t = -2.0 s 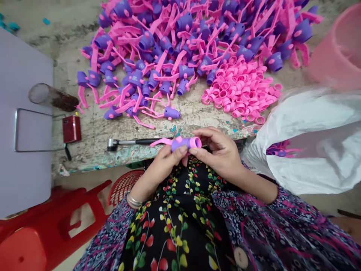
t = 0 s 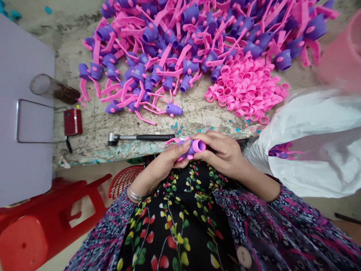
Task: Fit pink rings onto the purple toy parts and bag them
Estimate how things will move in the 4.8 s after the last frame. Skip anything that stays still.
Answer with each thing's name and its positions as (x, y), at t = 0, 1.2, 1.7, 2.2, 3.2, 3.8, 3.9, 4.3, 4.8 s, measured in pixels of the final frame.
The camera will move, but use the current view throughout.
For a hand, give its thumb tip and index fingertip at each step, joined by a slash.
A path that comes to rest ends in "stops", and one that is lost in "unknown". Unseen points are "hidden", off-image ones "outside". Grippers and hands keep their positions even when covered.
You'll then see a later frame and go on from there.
purple toy part with pink arms and pink ring: (189, 148) (199, 160) (198, 161) (193, 153) hidden hidden hidden hidden hidden
left hand: (190, 141)/(186, 158) (210, 167)/(200, 159) (210, 167)/(197, 164) (197, 152)/(193, 166) (204, 160)/(205, 153) (208, 163)/(210, 157) (207, 163)/(209, 156) (181, 157)/(185, 148) (171, 156)/(175, 149)
right hand: (194, 156)/(187, 142) (207, 126)/(183, 142) (204, 129)/(183, 137) (208, 121)/(183, 134) unknown

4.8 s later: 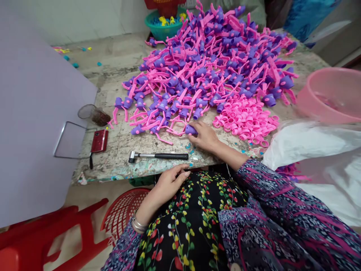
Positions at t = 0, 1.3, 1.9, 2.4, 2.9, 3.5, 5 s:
purple toy part with pink arms: (190, 130) (192, 165) (190, 159) (183, 151) (186, 152) (186, 154) (192, 165)
small pink ring: hidden hidden hidden (214, 131) (207, 152) (206, 158) (221, 162)
left hand: (188, 172)/(190, 167) (192, 163)/(200, 171) (188, 153)/(190, 177) (200, 156)/(195, 154) (205, 155)/(203, 153) (205, 158)/(204, 157) (204, 169)/(202, 164)
right hand: (190, 135)/(188, 125) (198, 176)/(189, 164) (226, 128)/(226, 126) (213, 132)/(214, 133) (208, 157)/(208, 155) (208, 163)/(204, 156) (228, 165)/(218, 154)

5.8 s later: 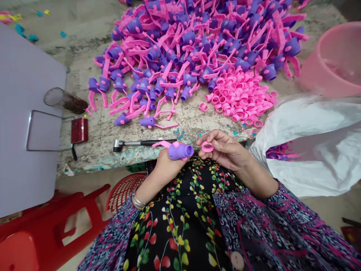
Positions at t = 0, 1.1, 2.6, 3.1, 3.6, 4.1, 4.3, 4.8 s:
purple toy part with pink arms: (179, 151) (179, 151) (182, 148) (182, 148) (184, 149) (185, 149) stops
small pink ring: (208, 147) (195, 151) (200, 147) (199, 146) stops
left hand: (191, 155)/(188, 151) (191, 155)/(188, 154) (191, 149)/(194, 154) (190, 152)/(192, 157) (192, 153)/(190, 149) (192, 153)/(182, 137) (192, 152)/(182, 136) (194, 153)/(182, 133)
right hand: (214, 144)/(209, 141) (200, 151)/(194, 140) (204, 150)/(199, 142) (203, 149)/(198, 142) (201, 150)/(197, 143) (198, 149)/(196, 141) stops

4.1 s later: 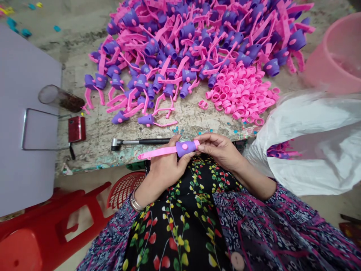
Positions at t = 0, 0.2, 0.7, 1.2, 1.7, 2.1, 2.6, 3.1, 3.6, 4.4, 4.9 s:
purple toy part with pink arms: (184, 148) (184, 148) (186, 147) (189, 142) (203, 127) (196, 141) (192, 151) (193, 148) (195, 149) stops
small pink ring: (197, 144) (196, 143) (199, 143) (202, 140) (217, 128) (212, 139) (206, 149) (205, 143) (207, 143) (209, 143) (210, 143)
left hand: (191, 152)/(181, 136) (191, 151)/(181, 135) (193, 152)/(181, 132) (192, 152)/(183, 132) (186, 147)/(185, 137) (182, 140)/(196, 153) (189, 148)/(197, 160) (193, 152)/(197, 144) (195, 153)/(198, 144) (186, 151)/(198, 144) (190, 149)/(198, 146)
right hand: (198, 148)/(195, 140) (197, 147)/(195, 139) (195, 149)/(196, 140) (199, 143)/(201, 137) (213, 130)/(217, 124) (208, 144)/(211, 135) (205, 153)/(202, 147) (204, 148)/(204, 139) (205, 148)/(205, 140) (207, 147)/(207, 139) (208, 146)/(208, 138)

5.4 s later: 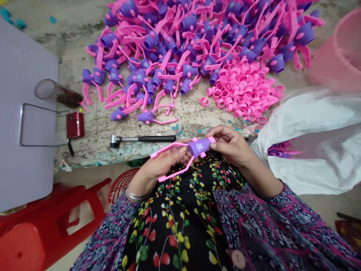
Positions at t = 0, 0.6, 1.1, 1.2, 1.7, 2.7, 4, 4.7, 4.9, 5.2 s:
purple toy part with pink arms: (197, 147) (192, 150) (188, 145) (188, 145) (190, 146) (189, 147) (189, 147) (190, 148) stops
small pink ring: (212, 142) (206, 145) (201, 144) (202, 142) (204, 142) (202, 145) (201, 144) (202, 146) stops
left hand: (188, 148)/(198, 147) (193, 150)/(196, 160) (192, 146)/(193, 156) (192, 144)/(196, 156) (191, 145)/(198, 156) (193, 146)/(193, 159) (190, 144)/(190, 159) stops
right hand: (209, 146)/(210, 137) (204, 150)/(205, 142) (198, 149)/(198, 144) (199, 146)/(199, 140) (207, 143)/(203, 136) (203, 150)/(201, 141) (194, 154)/(191, 140) (194, 153)/(189, 142) (195, 153)/(189, 143) (197, 154)/(195, 146)

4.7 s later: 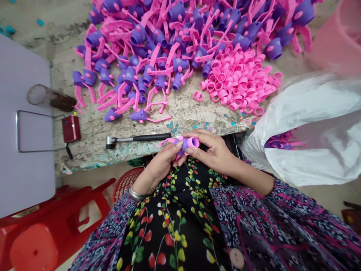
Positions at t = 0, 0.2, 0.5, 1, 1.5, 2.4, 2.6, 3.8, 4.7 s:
purple toy part with pink arms: (182, 145) (183, 145) (184, 145) (184, 148) (186, 151) (185, 149) (185, 150) (183, 154) (191, 165)
small pink ring: (193, 142) (195, 142) (196, 144) (195, 147) (195, 149) (195, 147) (194, 148) (197, 154) (200, 168)
left hand: (183, 141)/(184, 155) (183, 141)/(183, 156) (184, 142)/(182, 155) (185, 144)/(182, 157) (187, 146)/(187, 158) (185, 143)/(187, 155) (186, 142)/(184, 157) (192, 152)/(187, 160) (193, 156)/(196, 152)
right hand: (185, 150)/(180, 139) (186, 151)/(180, 141) (188, 151)/(188, 143) (189, 156)/(196, 150) (190, 158)/(196, 152) (194, 157)/(185, 141) (195, 158)/(183, 142) (199, 124)/(175, 132) (190, 140)/(180, 145)

